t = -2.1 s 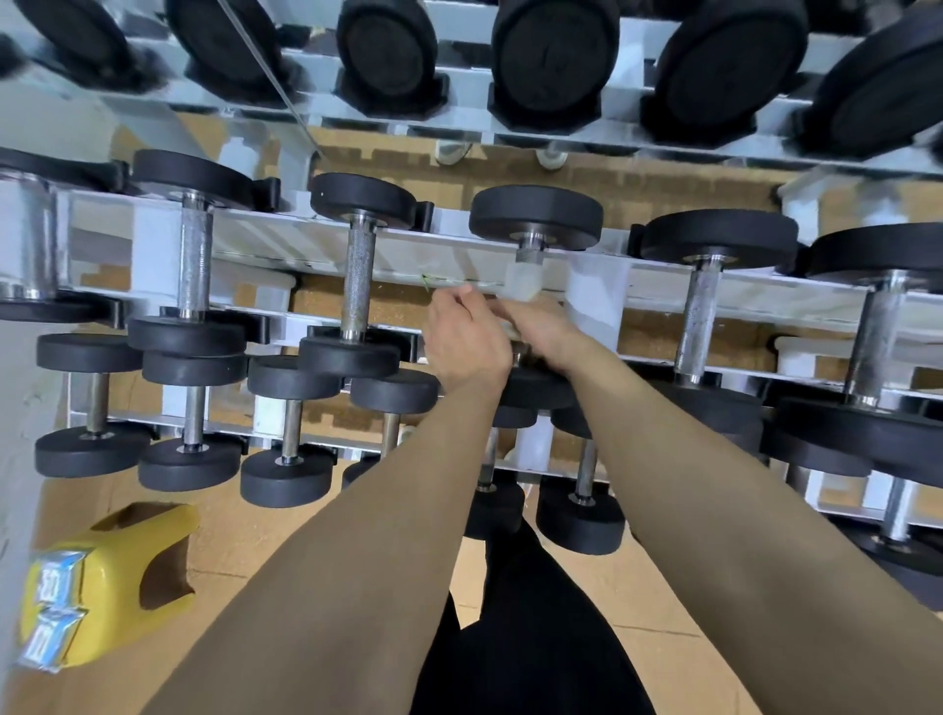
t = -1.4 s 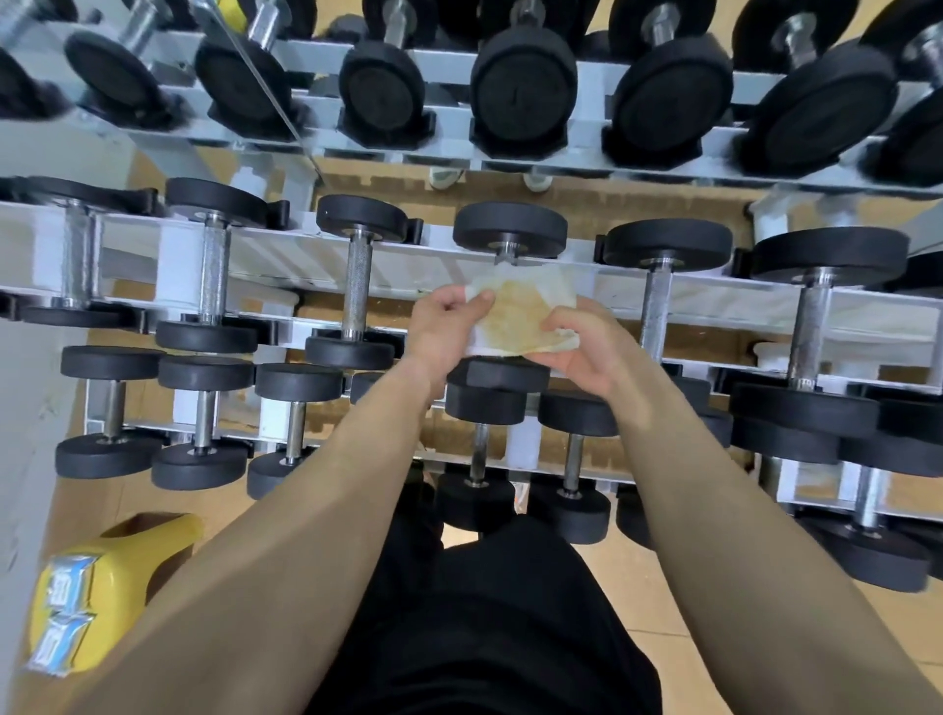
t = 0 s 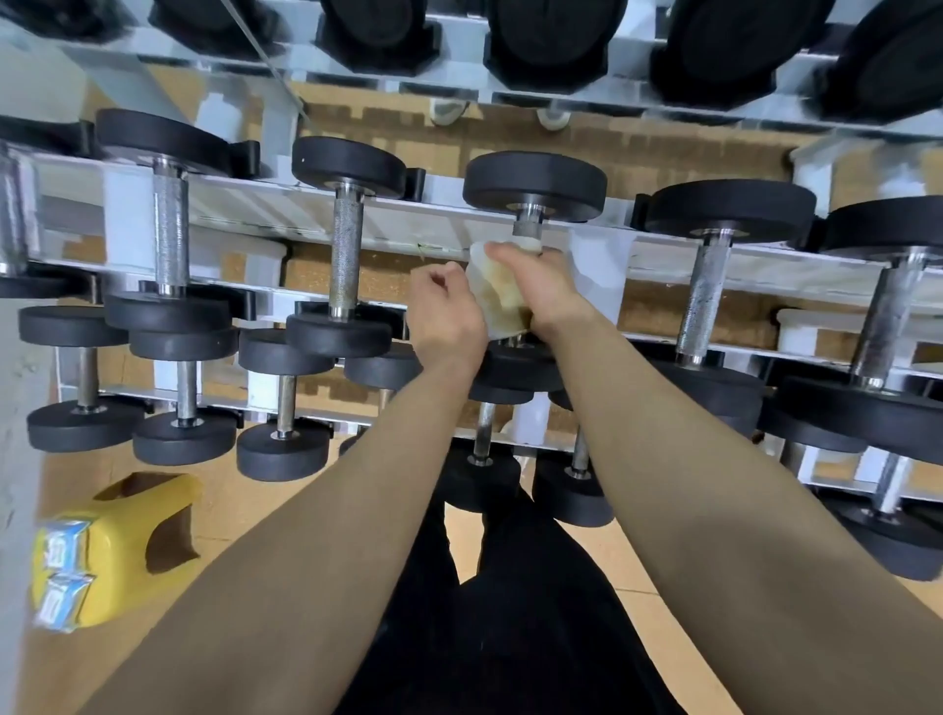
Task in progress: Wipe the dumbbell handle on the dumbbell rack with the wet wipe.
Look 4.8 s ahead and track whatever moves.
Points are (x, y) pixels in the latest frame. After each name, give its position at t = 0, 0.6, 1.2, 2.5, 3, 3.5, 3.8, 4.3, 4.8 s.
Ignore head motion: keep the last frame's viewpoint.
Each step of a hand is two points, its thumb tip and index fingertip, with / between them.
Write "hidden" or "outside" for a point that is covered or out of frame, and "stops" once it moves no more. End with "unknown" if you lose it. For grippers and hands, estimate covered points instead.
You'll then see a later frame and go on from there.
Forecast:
stained white wet wipe: (501, 288) (518, 303) (521, 295) (518, 285) (531, 294) (512, 306) (516, 299) (527, 302) (528, 293)
left hand: (447, 266)/(451, 276) (443, 269)/(457, 288) (438, 265)/(455, 284) (439, 264)/(457, 285) (440, 263)/(459, 286) (441, 267)/(454, 281) (439, 280)/(444, 260) (535, 244)/(533, 277) (572, 259)/(573, 269)
right hand: (482, 249)/(501, 252) (468, 305)/(478, 302) (487, 249)/(487, 264) (482, 286)/(495, 289) (495, 239)/(493, 259) (483, 243)/(482, 275) (561, 246)/(522, 266) (584, 275)/(550, 282) (593, 292)/(582, 287)

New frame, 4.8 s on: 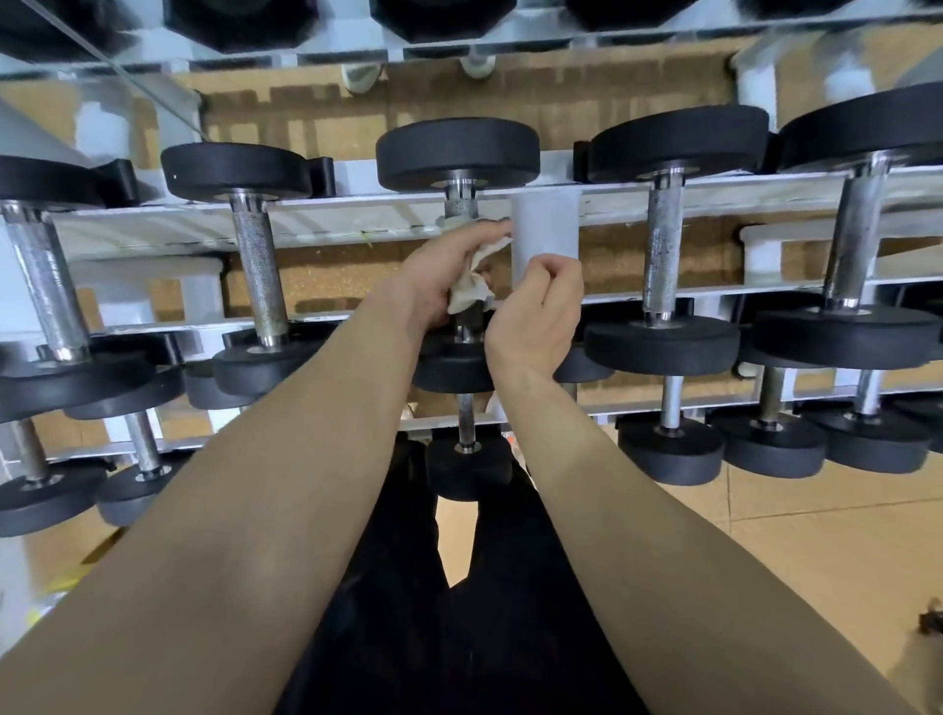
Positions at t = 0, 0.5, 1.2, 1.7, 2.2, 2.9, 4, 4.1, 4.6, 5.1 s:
stained white wet wipe: (473, 280) (471, 262) (469, 239) (466, 280) (468, 248) (469, 242) (520, 341) (522, 359) (639, 397) (726, 287)
left hand: (514, 232)/(516, 245) (513, 283)/(493, 287) (523, 225)/(505, 242) (512, 250)/(495, 252) (498, 284)/(483, 279) (501, 192)/(492, 208) (517, 374)/(495, 336) (491, 385)/(495, 350) (574, 386)/(568, 362) (643, 270)/(637, 260)
right hand: (543, 267)/(530, 263) (536, 269)/(524, 266) (520, 274)/(505, 274) (523, 293)/(506, 297) (519, 299)/(503, 297) (517, 300)/(501, 303) (556, 351)/(551, 344) (583, 359)/(575, 352) (688, 387)/(681, 363) (804, 257)/(772, 255)

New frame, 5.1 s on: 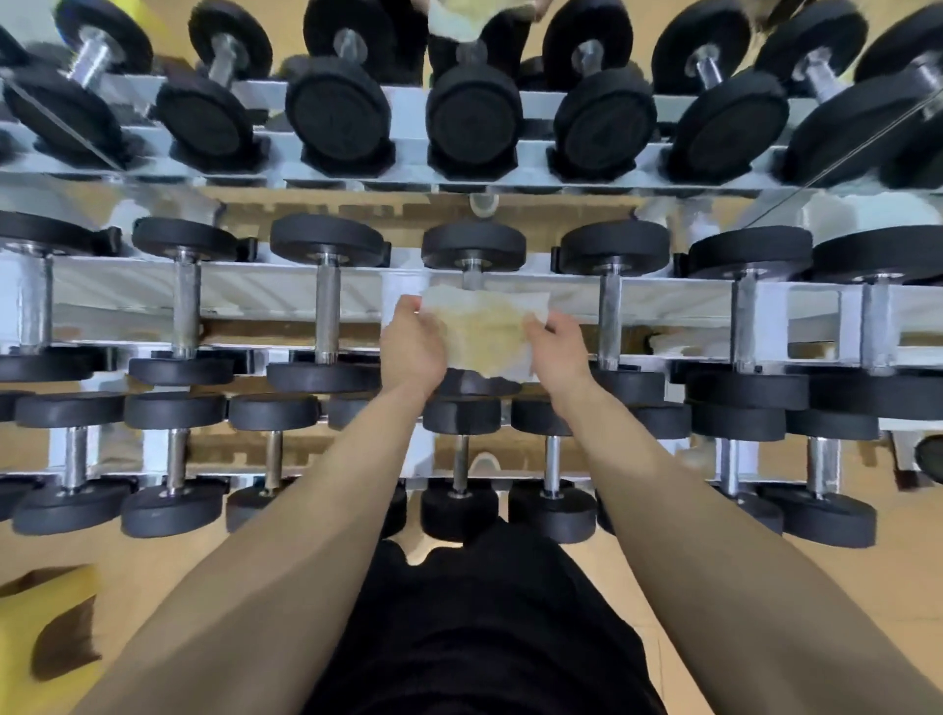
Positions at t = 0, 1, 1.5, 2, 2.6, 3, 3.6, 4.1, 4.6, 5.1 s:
stained white wet wipe: (483, 330) (453, 291) (468, 296) (463, 292) (472, 298) (467, 285) (472, 308) (467, 298) (469, 305) (471, 305)
right hand: (529, 313)/(518, 313) (460, 291)/(475, 293) (447, 270)/(449, 280) (449, 306)/(466, 303) (446, 280)/(452, 287) (445, 305)/(456, 307) (443, 320)/(446, 327) (437, 278)/(442, 286) (439, 324)/(455, 331) (442, 324)/(447, 325)

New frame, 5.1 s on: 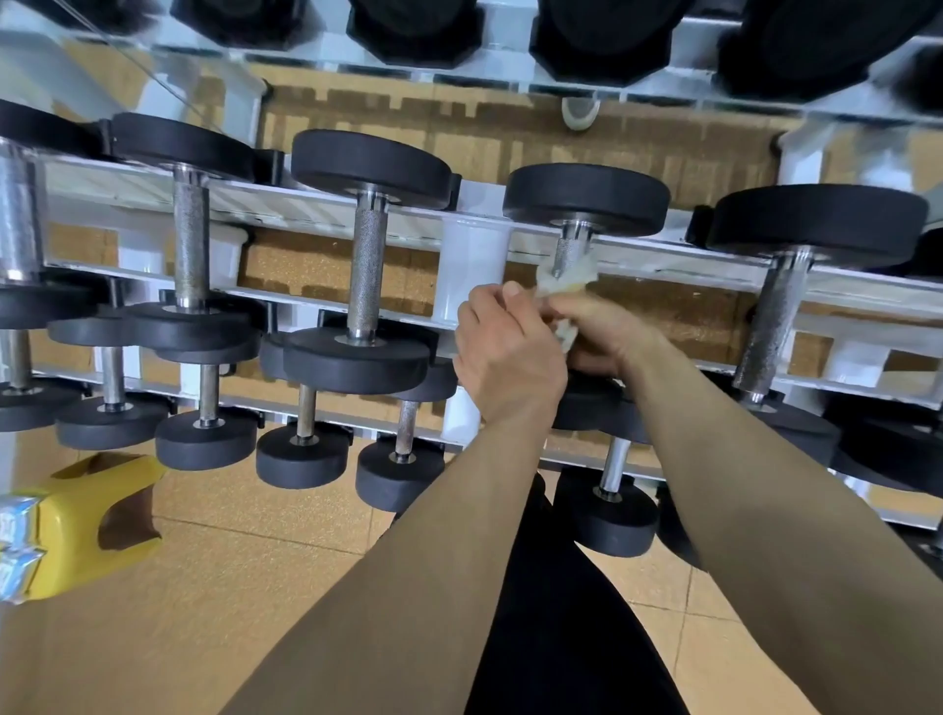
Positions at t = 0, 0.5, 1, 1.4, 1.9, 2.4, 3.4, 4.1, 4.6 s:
stained white wet wipe: (564, 289) (558, 302) (562, 300) (585, 309) (573, 322) (577, 311) (583, 327) (571, 325) (556, 327)
left hand: (503, 286)/(507, 298) (568, 290)/(543, 300) (531, 289)/(536, 295) (553, 268)/(550, 278) (505, 270)/(493, 283) (575, 338)/(543, 330) (618, 262)/(604, 312) (555, 287)/(588, 310) (533, 257)/(595, 301)
right hand: (517, 311)/(525, 313) (563, 317)/(547, 311) (603, 333)/(591, 320) (604, 341)/(569, 298) (600, 326)/(600, 309) (585, 353)/(618, 298) (634, 347)/(635, 334) (630, 350)/(626, 333) (626, 352)/(622, 337)

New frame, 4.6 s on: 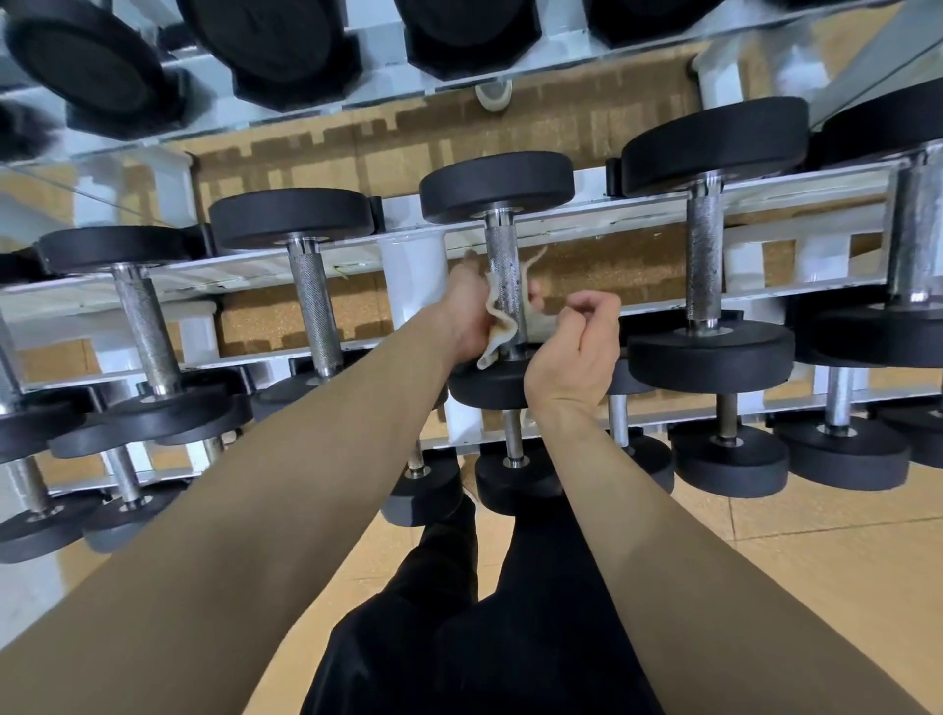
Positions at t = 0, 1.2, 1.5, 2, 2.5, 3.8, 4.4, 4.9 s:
stained white wet wipe: (508, 313) (519, 317) (513, 313) (519, 312) (517, 305) (508, 318) (511, 319) (554, 424)
left hand: (469, 254)/(536, 279) (464, 243)/(531, 304) (467, 248)/(544, 291) (465, 243)/(543, 290) (475, 254)/(522, 295) (496, 344)/(487, 335) (495, 346)/(488, 349) (543, 447)/(559, 396)
right hand: (573, 319)/(567, 306) (572, 312)/(571, 299) (571, 313)/(568, 299) (573, 315)/(571, 300) (572, 316)/(572, 297) (542, 319)/(540, 323) (542, 308)/(538, 310) (549, 418)/(557, 433)

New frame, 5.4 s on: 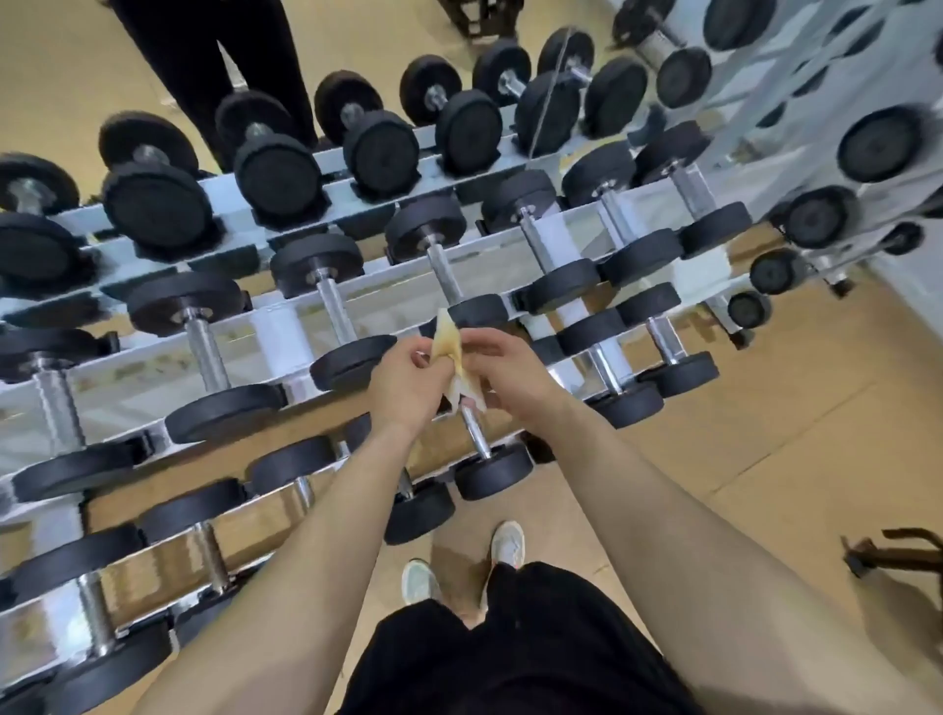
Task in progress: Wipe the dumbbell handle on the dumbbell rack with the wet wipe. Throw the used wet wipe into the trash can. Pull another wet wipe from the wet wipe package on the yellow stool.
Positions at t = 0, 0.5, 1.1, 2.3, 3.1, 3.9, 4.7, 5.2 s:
stained white wet wipe: (452, 358) (647, 341) (872, 336) (770, 276) hidden hidden hidden hidden
white trash can lid: (703, 274) (703, 274) (703, 274) (703, 274) (735, 228) (880, 234) hidden hidden
left hand: (448, 359)/(448, 354) (633, 321)/(651, 346) (876, 347)/(849, 334) (753, 265)/(745, 273) (728, 270)/(711, 270) (818, 338)/(795, 346) (895, 581)/(866, 621) outside
right hand: (458, 366)/(441, 354) (648, 359)/(650, 355) (888, 341)/(873, 335) (773, 280)/(776, 279) (742, 269)/(734, 274) (822, 284)/(826, 288) (832, 464)/(808, 463) (675, 661)/(627, 670)

